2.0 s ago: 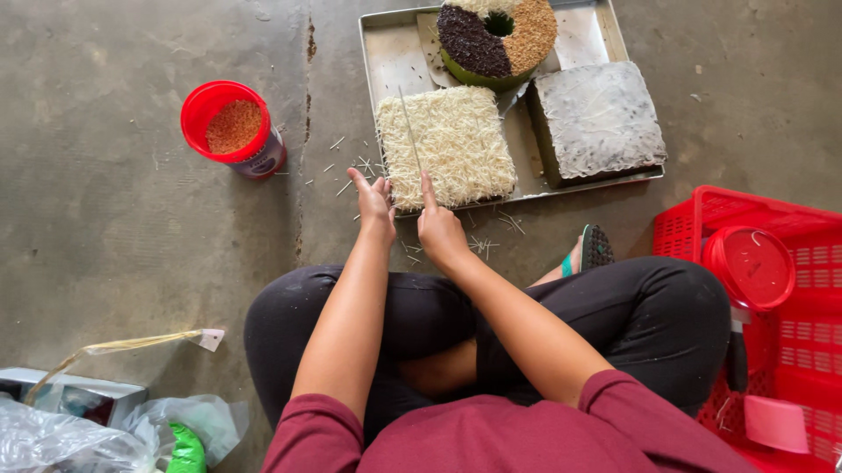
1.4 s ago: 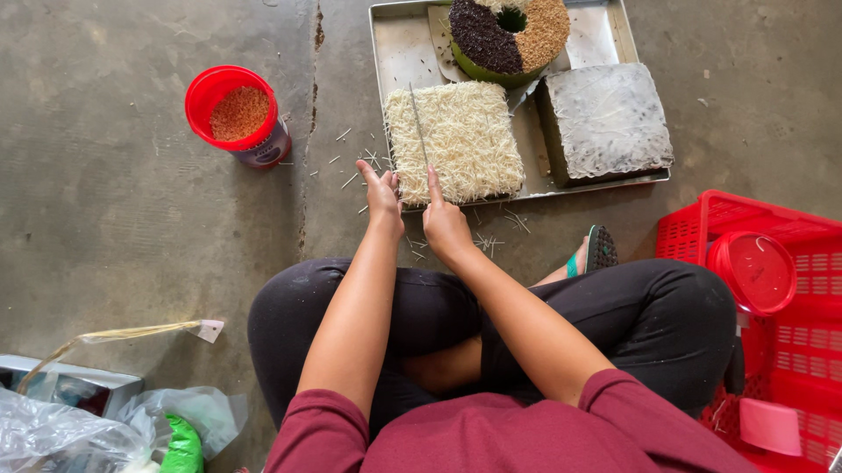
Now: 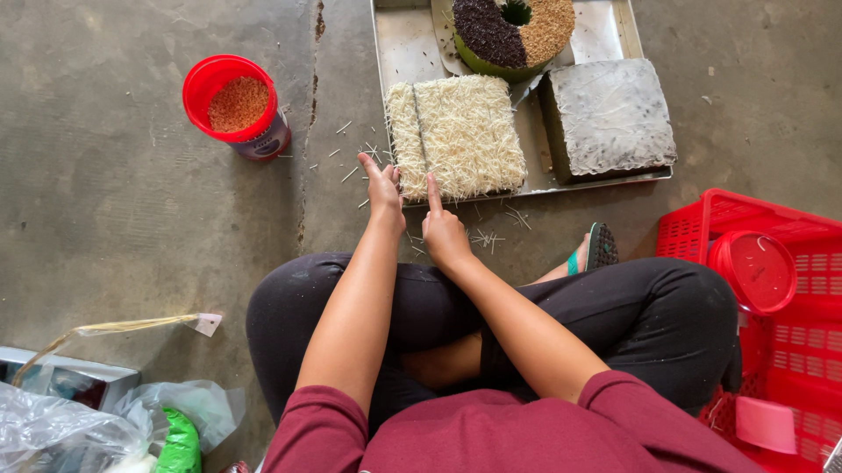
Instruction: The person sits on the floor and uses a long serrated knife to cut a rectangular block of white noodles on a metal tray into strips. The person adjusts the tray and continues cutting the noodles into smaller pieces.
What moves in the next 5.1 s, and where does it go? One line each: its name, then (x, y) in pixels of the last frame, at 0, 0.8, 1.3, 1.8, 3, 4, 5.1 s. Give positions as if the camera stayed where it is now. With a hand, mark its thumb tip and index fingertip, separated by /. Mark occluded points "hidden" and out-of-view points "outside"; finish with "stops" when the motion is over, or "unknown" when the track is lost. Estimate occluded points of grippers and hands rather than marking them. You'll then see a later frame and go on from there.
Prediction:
long serrated knife: (422, 142) (444, 128) (449, 136) (448, 141) (445, 126) (420, 136) (420, 138)
right hand: (425, 215)/(436, 168) (451, 198)/(457, 152) (455, 204)/(463, 160) (454, 215)/(462, 171) (450, 211)/(460, 166) (423, 207)/(431, 157) (423, 215)/(432, 164)

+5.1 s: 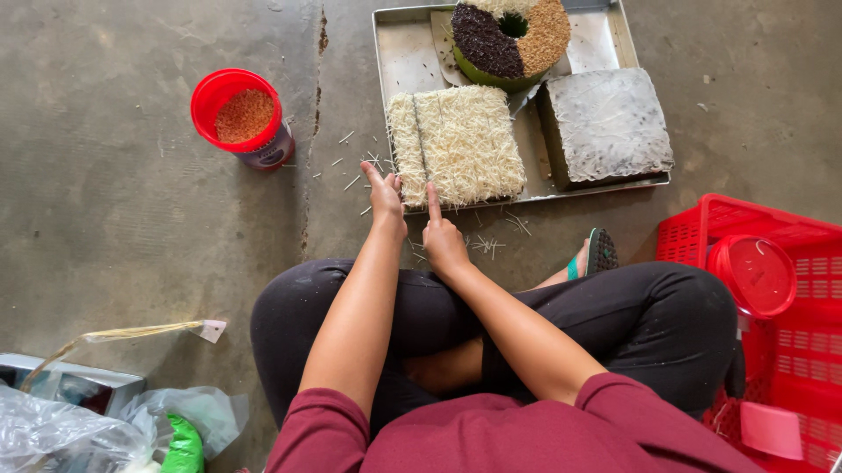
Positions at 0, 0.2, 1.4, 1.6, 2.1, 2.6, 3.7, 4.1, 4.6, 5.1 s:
long serrated knife: (422, 150) (421, 150) (474, 141) (475, 143) (478, 142) (499, 137) (510, 133) (569, 116) (607, 118) (627, 112)
right hand: (426, 224)/(434, 175) (425, 224)/(434, 175) (478, 206)/(486, 160) (477, 209)/(486, 163) (480, 204)/(491, 158) (502, 198)/(509, 152) (504, 200)/(531, 163) (544, 179)/(556, 180) (561, 165)/(573, 172) (566, 148)/(574, 161)

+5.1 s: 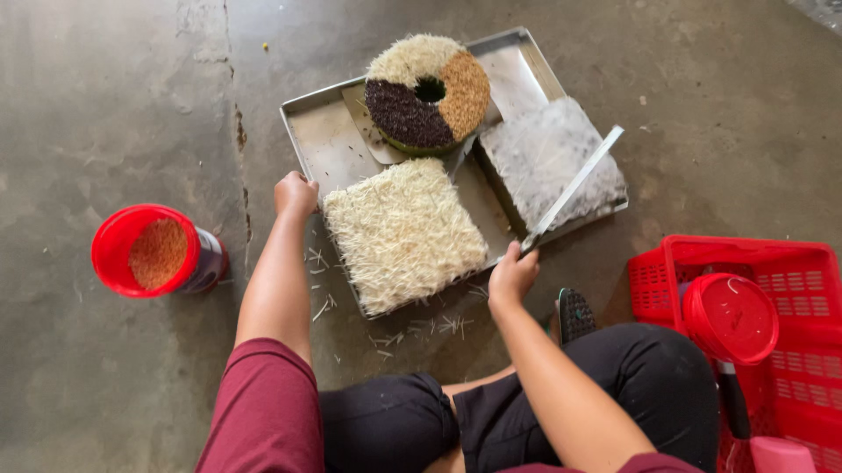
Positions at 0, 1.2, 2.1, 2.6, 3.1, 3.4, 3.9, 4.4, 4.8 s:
long serrated knife: (571, 189) (497, 49) (541, 86) (494, 204) (472, 222) (444, 213) stops
metal tray with cakes: (450, 171) (403, 147) (396, 157) stops
left hand: (319, 176)/(308, 177) (403, 278)/(403, 281) (419, 286)/(429, 288) (399, 292)/(406, 289) (398, 268)/(407, 247) (399, 264)/(414, 245) stops
right hand: (517, 235)/(528, 241) (495, 95)/(497, 99) (513, 156)/(513, 164) (491, 275)/(508, 238) (478, 277)/(485, 274) (459, 274)/(471, 271) stops

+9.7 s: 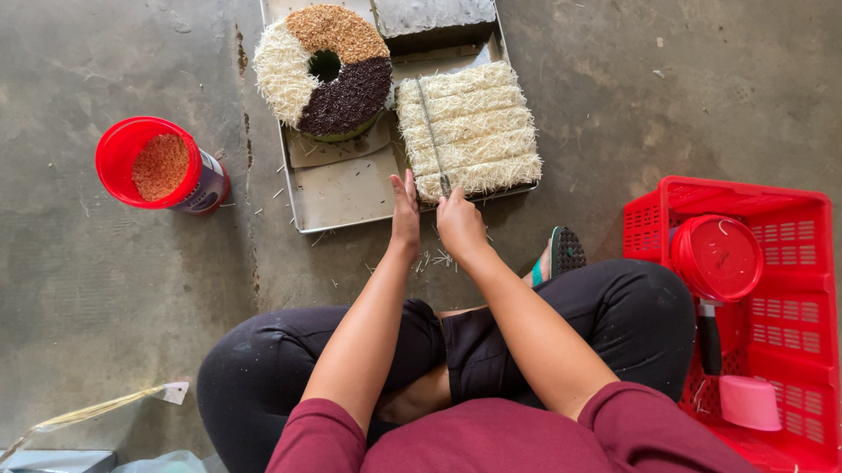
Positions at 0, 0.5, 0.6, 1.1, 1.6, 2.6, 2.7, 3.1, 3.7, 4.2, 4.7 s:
long serrated knife: (433, 141) (434, 143) (433, 143) (435, 148) (434, 150) (434, 152) (434, 151) (435, 137) (434, 143) (438, 158) (435, 157)
right hand: (441, 198)/(455, 200) (442, 201)/(455, 203) (443, 202)/(456, 205) (444, 209)/(457, 212) (443, 211)/(457, 215) (440, 213)/(455, 215) (440, 212)/(455, 215) (442, 203)/(456, 204) (442, 203)/(456, 204) (447, 222)/(462, 222) (443, 220)/(457, 220)

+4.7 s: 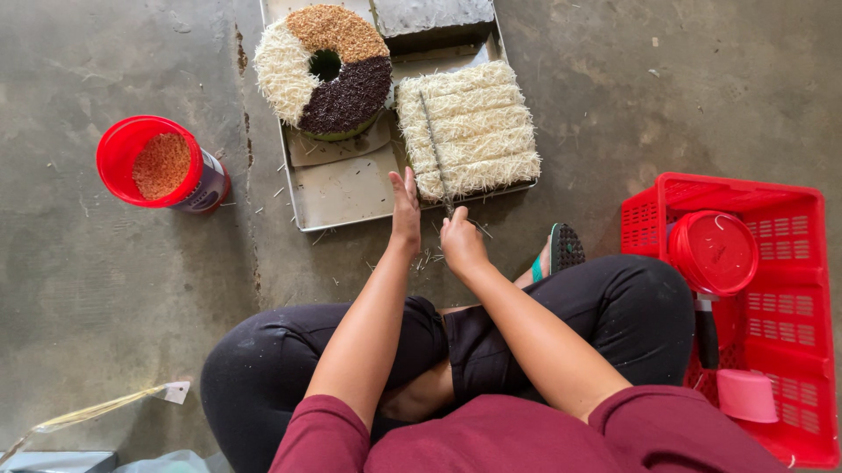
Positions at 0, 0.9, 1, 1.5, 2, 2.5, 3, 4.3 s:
long serrated knife: (435, 155) (445, 144) (455, 137) (459, 131) (430, 136) (429, 137) (429, 152) (459, 134)
left hand: (389, 177)/(407, 167) (373, 205)/(364, 216) (373, 208)/(358, 214) (374, 205)/(373, 215) (391, 179)/(398, 173) stops
right hand: (443, 217)/(457, 218) (450, 211)/(463, 211) (456, 205)/(469, 206) (460, 192)/(472, 193) (436, 187)/(450, 188) (437, 190)/(452, 188) (436, 213)/(450, 214) (465, 189)/(478, 189)

